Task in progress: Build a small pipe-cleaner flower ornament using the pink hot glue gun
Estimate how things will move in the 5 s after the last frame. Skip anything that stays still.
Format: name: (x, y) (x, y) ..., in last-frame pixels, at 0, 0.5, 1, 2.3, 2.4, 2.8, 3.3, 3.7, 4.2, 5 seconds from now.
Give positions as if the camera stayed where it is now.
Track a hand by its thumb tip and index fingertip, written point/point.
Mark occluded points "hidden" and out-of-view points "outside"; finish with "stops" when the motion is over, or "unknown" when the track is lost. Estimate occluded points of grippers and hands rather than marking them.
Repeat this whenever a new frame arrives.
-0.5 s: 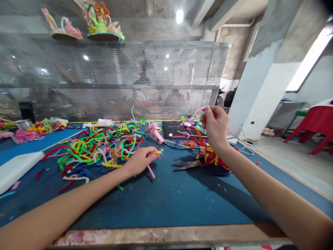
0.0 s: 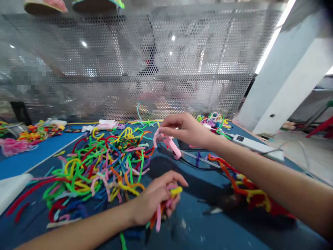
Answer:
mixed-color handful of pipe cleaners: (162, 207) (164, 173) (160, 206) (183, 181) (179, 179) (154, 159) (175, 184) (179, 156) (166, 172) hidden
light pink pipe cleaner: (156, 135) (172, 169) (197, 140) hidden hidden hidden hidden hidden hidden hidden
short yellow pipe cleaner: (176, 191) (166, 174) (162, 176) (194, 162) (197, 161) (228, 126) (197, 144) (199, 142) (183, 181) (160, 113)
left hand: (179, 189)/(185, 188) (163, 169)/(173, 166) (176, 172)/(172, 191) (197, 165)/(195, 173) (194, 161)/(192, 172) (165, 129)/(159, 143) (205, 166)/(195, 149) (176, 128)/(172, 146) (176, 134)/(170, 149) outside
right hand: (163, 132)/(163, 137) (178, 163)/(173, 166) (206, 140)/(200, 145) (198, 161)/(197, 163) (203, 157)/(201, 160) (233, 123)/(231, 131) (204, 150)/(203, 150) (208, 144)/(206, 144) (191, 191)/(179, 168) (160, 121)/(156, 118)

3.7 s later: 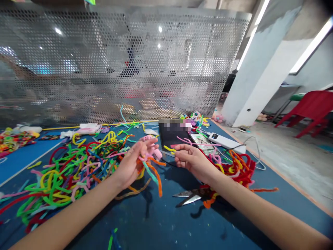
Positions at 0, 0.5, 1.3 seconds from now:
mixed-color handful of pipe cleaners: (147, 167) (134, 183) hidden
short yellow pipe cleaner: (170, 149) (155, 186) (127, 131)
left hand: (146, 141)/(143, 157) (146, 146)/(141, 160) outside
right hand: (175, 152)/(176, 151) (161, 194)/(153, 174) (126, 140)/(124, 135)

